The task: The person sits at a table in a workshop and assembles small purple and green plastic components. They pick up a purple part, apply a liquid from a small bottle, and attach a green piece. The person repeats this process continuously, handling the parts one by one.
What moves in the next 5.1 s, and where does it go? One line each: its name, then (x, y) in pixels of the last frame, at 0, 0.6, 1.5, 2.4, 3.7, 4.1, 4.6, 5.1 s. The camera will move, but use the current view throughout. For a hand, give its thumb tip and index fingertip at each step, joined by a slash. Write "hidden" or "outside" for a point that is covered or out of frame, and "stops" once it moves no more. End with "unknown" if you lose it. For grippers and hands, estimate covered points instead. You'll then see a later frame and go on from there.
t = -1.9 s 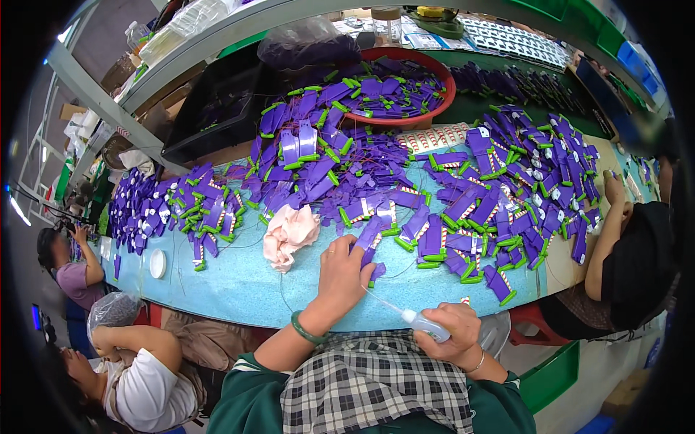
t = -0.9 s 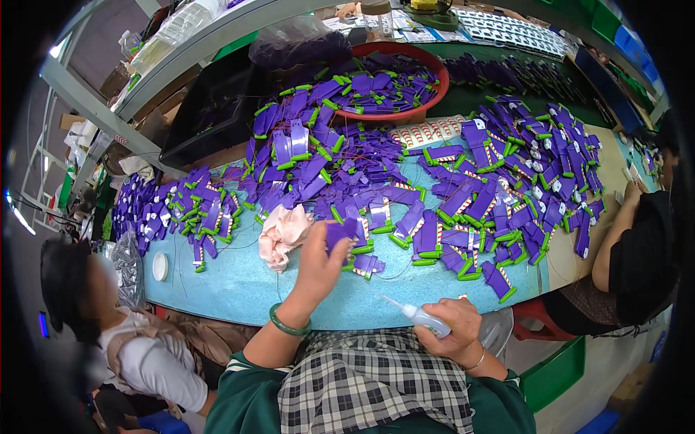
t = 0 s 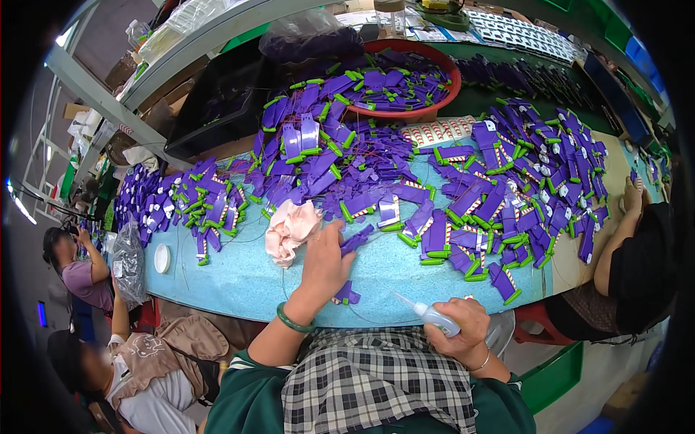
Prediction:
small glue bottle: (438, 319) (431, 321) (396, 309) (393, 299) (393, 307) stops
bunch of purple and green plastic parts: (354, 241) (337, 294) (337, 285) (346, 282) (341, 277) (342, 275) (346, 275) (324, 270)
left hand: (350, 254)/(343, 237) (320, 306)/(324, 289) (344, 294)/(347, 266) (351, 298)/(357, 270) (345, 293)/(350, 260) (349, 291)/(348, 260) (353, 292)/(349, 261) (333, 282)/(330, 249)
right hand: (422, 321)/(435, 304) (417, 323)/(429, 307) (386, 313)/(391, 293) (386, 302)/(389, 283) (383, 310)/(385, 290) stops

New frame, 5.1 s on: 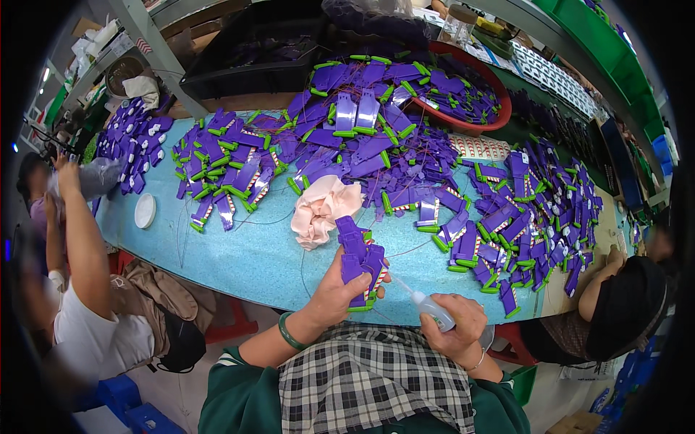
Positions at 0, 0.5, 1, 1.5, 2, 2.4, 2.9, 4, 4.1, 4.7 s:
small glue bottle: (434, 311) (436, 312) (433, 311) (426, 318) (427, 320) (422, 320) (430, 316) (458, 324) (461, 324) (478, 333)
bunch of purple and green plastic parts: (359, 260) (359, 258) (365, 259) (368, 261) (368, 259) (371, 257) (307, 205) hidden hidden hidden
left hand: (371, 275)/(367, 239) (372, 277)/(364, 239) (373, 280)/(368, 244) (379, 280)/(379, 244) (379, 280)/(373, 243) (379, 276)/(373, 250) (316, 218)/(303, 189) (406, 206)/(413, 185) (404, 210)/(406, 184) (416, 202)/(414, 190)
right hand: (421, 312)/(434, 296) (422, 313)/(436, 295) (419, 311)/(433, 295) (413, 319)/(425, 302) (414, 324)/(425, 306) (411, 323)/(421, 306) (417, 320)/(428, 302) (442, 323)/(465, 308) (445, 324)/(468, 309) (459, 331)/(487, 318)

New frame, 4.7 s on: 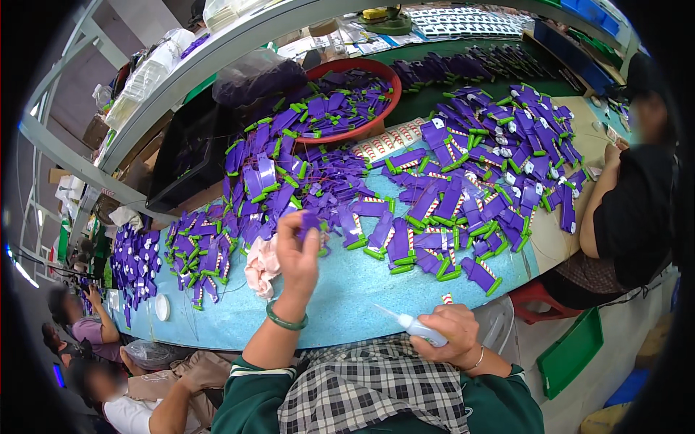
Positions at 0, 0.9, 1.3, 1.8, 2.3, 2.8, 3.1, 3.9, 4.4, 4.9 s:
small glue bottle: (424, 331) (426, 325) (424, 324) (427, 330) (465, 320) (442, 322) (429, 324) (381, 314) (377, 308) (353, 300)
bunch of purple and green plastic parts: (309, 225) (364, 242) (349, 264) (352, 267) (379, 248) (343, 295) (350, 278) (323, 292) (324, 293) (330, 304)
left hand: (321, 230)/(313, 221) (367, 248)/(365, 237) (352, 281)/(346, 267) (351, 281)/(343, 264) (389, 262)/(387, 242) (345, 306)/(346, 291) (345, 295)/(339, 277) (331, 300)/(332, 282) (331, 303)/(330, 283) (341, 310)/(344, 289)
right hand: (407, 333)/(420, 314) (410, 330)/(424, 311) (407, 330)/(420, 310) (412, 333)/(423, 315) (447, 325)/(468, 307) (425, 325)/(440, 307) (412, 329)/(424, 310) (371, 319)/(372, 299) (368, 311)/(369, 292) (344, 309)/(345, 287)

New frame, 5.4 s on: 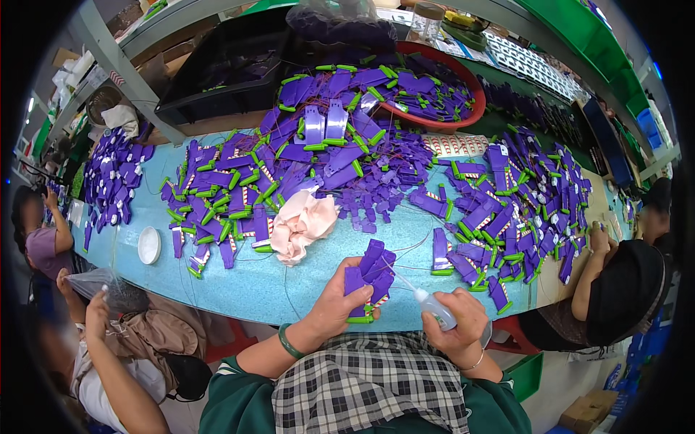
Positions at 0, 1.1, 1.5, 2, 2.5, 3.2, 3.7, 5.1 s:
small glue bottle: (437, 309) (432, 310) (431, 310) (435, 312) (435, 312) (430, 314) (431, 318) (423, 322)
bunch of purple and green plastic parts: (369, 278) (375, 277) (375, 277) (363, 274) (365, 276) (366, 274) (356, 266) (353, 268)
left hand: (374, 287)/(373, 265) (378, 289)/(375, 264) (378, 290)/(374, 264) (365, 282)/(365, 256) (369, 287)/(366, 259) (372, 288)/(365, 261) (356, 273)/(356, 248) (361, 282)/(350, 251)
right hand: (423, 308)/(439, 292) (419, 309)/(434, 292) (417, 309)/(433, 291) (421, 310)/(437, 294) (421, 312)/(436, 295) (416, 313)/(431, 296) (417, 315)/(431, 301) (411, 320)/(422, 305)

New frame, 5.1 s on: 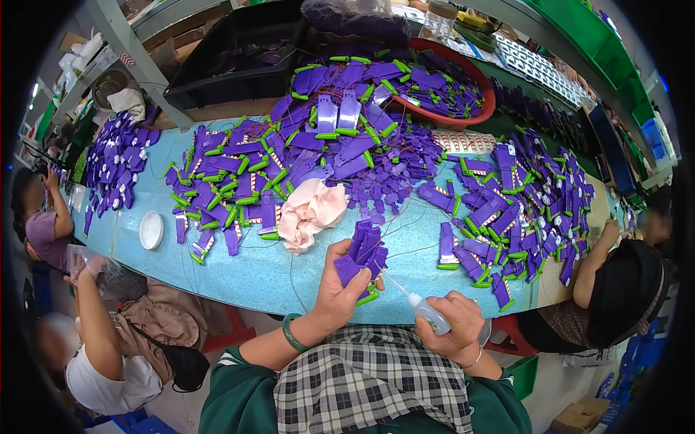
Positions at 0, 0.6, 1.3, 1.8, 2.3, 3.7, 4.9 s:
small glue bottle: (430, 315) (430, 316) (422, 315) (422, 321) (417, 320) (380, 32) (364, 203)
bunch of purple and green plastic parts: (362, 258) (361, 259) (373, 266) (374, 260) (376, 261) (255, 206) (281, 239)
left hand: (369, 273)/(358, 241) (368, 274)/(358, 241) (378, 280)/(378, 254) (378, 275)/(374, 248) (378, 277)/(372, 250) (253, 204)/(255, 184) (281, 245)/(279, 218)
right hand: (418, 313)/(430, 297) (416, 315)/(429, 299) (410, 315)/(420, 299) (410, 320)/(419, 304) (410, 320)/(417, 306) (371, 39)/(378, 33) (329, 219)/(344, 207)

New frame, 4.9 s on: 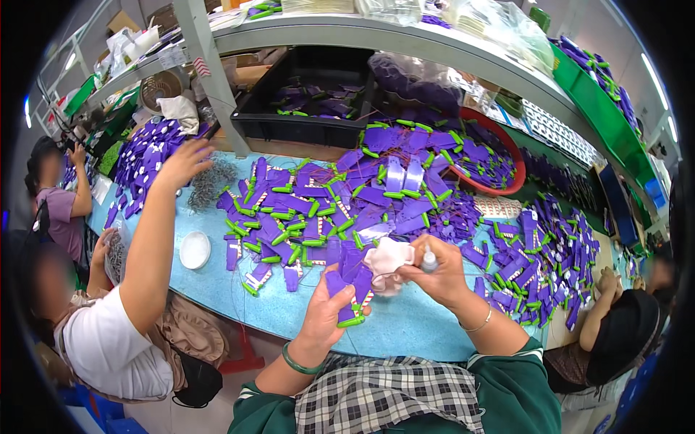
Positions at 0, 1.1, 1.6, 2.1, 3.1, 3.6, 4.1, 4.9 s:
small glue bottle: (429, 258) (501, 246) (522, 302) (536, 312) (557, 301) (493, 320) (526, 310) (535, 312)
bunch of purple and green plastic parts: (350, 282) (301, 240) (242, 158) hidden hidden hidden hidden hidden
crumpled pink cloth: (389, 263) (439, 236) stops
purple plastic part with green end: hidden hidden hidden hidden (529, 337) (483, 346) (469, 342) (469, 342)
purple plastic part: hidden hidden hidden hidden hidden (451, 291) (431, 309) (428, 319)
left hand: (351, 287)/(347, 263) (305, 241)/(295, 222) (246, 161)/(238, 149) (449, 291)/(449, 277) (523, 331)/(524, 323) (465, 327)/(468, 320) (437, 317)/(443, 310) (424, 329)/(424, 319)
right hand: (397, 269)/(412, 260) (499, 235)/(499, 222) (523, 296)/(525, 272) (534, 312)/(538, 285) (551, 299)/(556, 287) (485, 319)/(493, 303) (515, 310)/(523, 290) (522, 313)/(531, 289)

